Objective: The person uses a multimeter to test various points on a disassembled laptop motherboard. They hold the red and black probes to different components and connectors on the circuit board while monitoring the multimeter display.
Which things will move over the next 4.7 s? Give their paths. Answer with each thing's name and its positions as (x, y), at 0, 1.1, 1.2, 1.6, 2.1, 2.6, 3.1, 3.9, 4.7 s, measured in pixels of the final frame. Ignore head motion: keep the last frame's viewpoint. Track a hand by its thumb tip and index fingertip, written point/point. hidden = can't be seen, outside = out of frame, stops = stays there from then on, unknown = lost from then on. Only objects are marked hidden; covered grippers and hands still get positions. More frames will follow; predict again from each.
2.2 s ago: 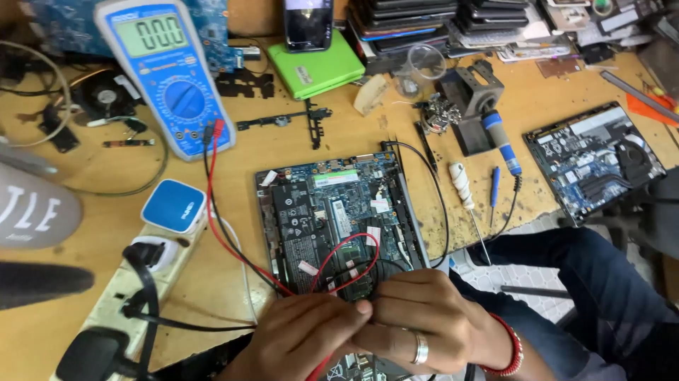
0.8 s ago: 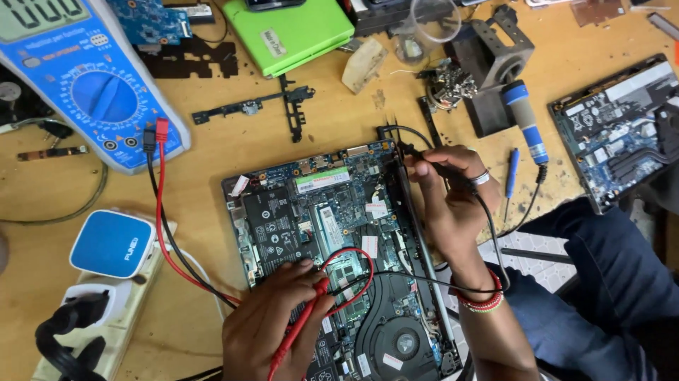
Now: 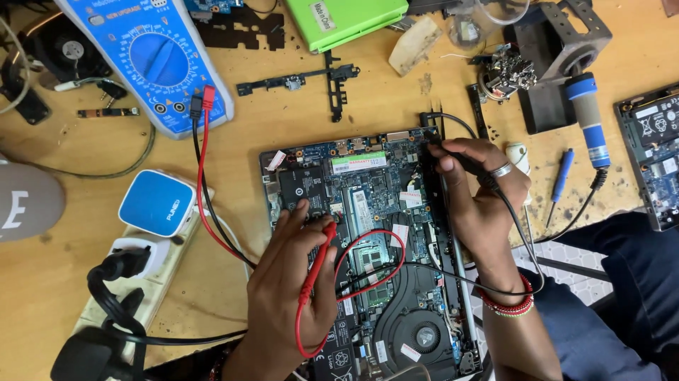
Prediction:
red multimeter probe: (316, 266) (328, 265) stops
black multimeter probe: (467, 163) (470, 162) (471, 164) (474, 164) (456, 170) (450, 168) (432, 182) (433, 181) (454, 173)
left hand: (331, 255)/(327, 236) (338, 251)/(334, 256) stops
right hand: (444, 156)/(445, 147) (447, 150)/(446, 145) (446, 151)/(441, 149) (450, 153)/(450, 148) (438, 165)/(434, 155) (433, 166)/(427, 154) (423, 168)/(417, 157) (422, 169)/(416, 158) (425, 164)/(436, 159)

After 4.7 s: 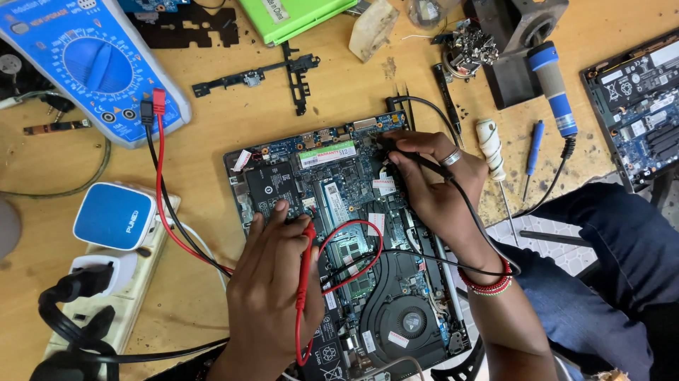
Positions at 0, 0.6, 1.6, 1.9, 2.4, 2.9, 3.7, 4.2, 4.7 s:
black multimeter probe: (420, 160) (419, 160) (417, 162) (417, 162) (416, 163) (416, 162) (422, 155) (409, 119) (403, 119)
right hand: (392, 154)/(401, 148) (392, 152)/(399, 146) (392, 153)/(398, 148) (391, 153)/(397, 148) (391, 153)/(397, 149) (391, 152)/(396, 148) (395, 149)/(401, 141) (391, 129)/(389, 117) (388, 129)/(385, 120)

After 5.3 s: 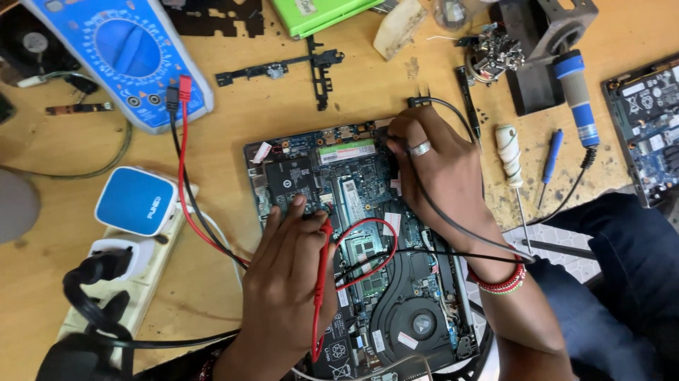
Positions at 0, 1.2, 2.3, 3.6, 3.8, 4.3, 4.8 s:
black multimeter probe: (397, 147) (396, 143) (404, 142) (455, 122) (449, 126) (441, 128) (441, 127)
right hand: (394, 135)/(396, 135) (388, 134)/(395, 131) (394, 136)/(401, 130) (431, 123)/(429, 122) (424, 128)/(425, 124) (422, 130)/(419, 126) (420, 131)/(417, 127)

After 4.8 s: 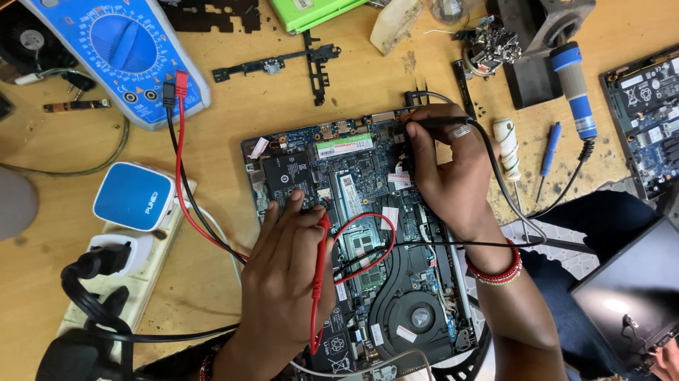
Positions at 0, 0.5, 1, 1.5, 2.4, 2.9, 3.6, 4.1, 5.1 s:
black multimeter probe: (437, 121) (436, 123) (451, 104) (340, 19) outside (444, 113) (408, 117) (420, 111) (411, 115)
left hand: (326, 241)/(326, 244) (324, 241)/(326, 246) (323, 242)/(326, 240) (322, 247)/(324, 231) (315, 254)/(318, 238) (319, 253)/(320, 248) stops
right hand: (416, 124)/(413, 121) (415, 124)/(413, 120) (427, 102)/(421, 97) (294, 33)/(311, 64) (300, 3)/(300, 24) (391, 109)/(402, 75) (384, 143)/(392, 130) (395, 134)/(401, 125) (392, 135)/(396, 129)

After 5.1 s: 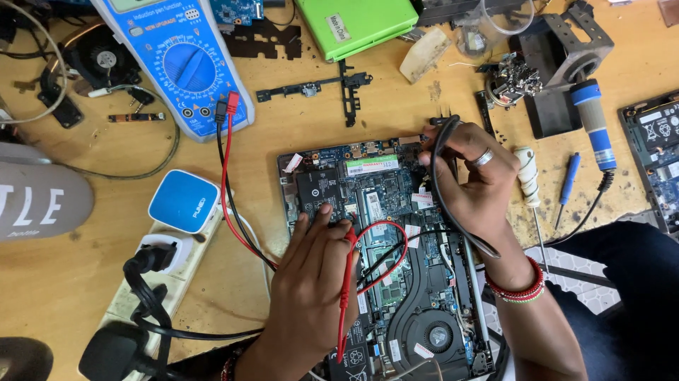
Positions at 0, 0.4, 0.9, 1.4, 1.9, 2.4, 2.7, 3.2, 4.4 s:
black multimeter probe: (442, 135) (449, 132) (450, 123) (443, 119) (445, 123) (437, 126) (441, 126) stops
right hand: (423, 153)/(427, 147) (424, 151)/(438, 150) (427, 151)/(438, 134) (426, 151)/(431, 130) (432, 141)/(440, 133) (425, 146)/(433, 135) stops

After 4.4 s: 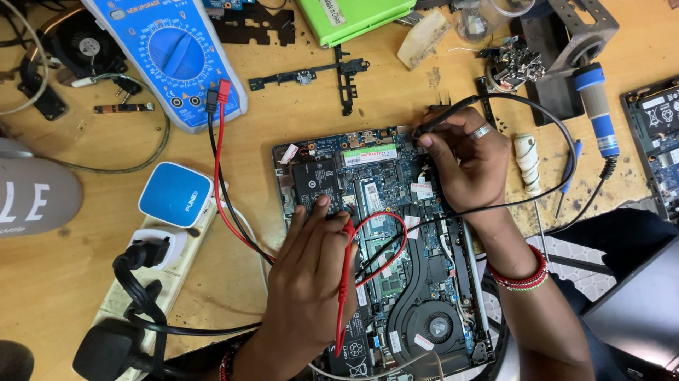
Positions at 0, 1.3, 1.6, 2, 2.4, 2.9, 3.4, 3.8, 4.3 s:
red multimeter probe: (346, 261) (345, 265) (345, 264) (344, 264) (342, 268) (328, 338) outside outside outside
black multimeter probe: (442, 116) (442, 119) (442, 118) (442, 117) (447, 114) (517, 161) (588, 308) (563, 330) outside
left hand: (348, 247)/(351, 245) (347, 251)/(349, 248) (346, 252)/(350, 247) (347, 251)/(349, 247) (346, 256)/(346, 235) (344, 333)/(342, 305) outside outside outside
right hand: (422, 134)/(429, 126) (420, 137)/(430, 129) (420, 137)/(431, 128) (421, 137)/(430, 130) (425, 137)/(438, 129) (481, 168)/(494, 157) (545, 274)/(551, 262) (541, 307)/(545, 301) outside

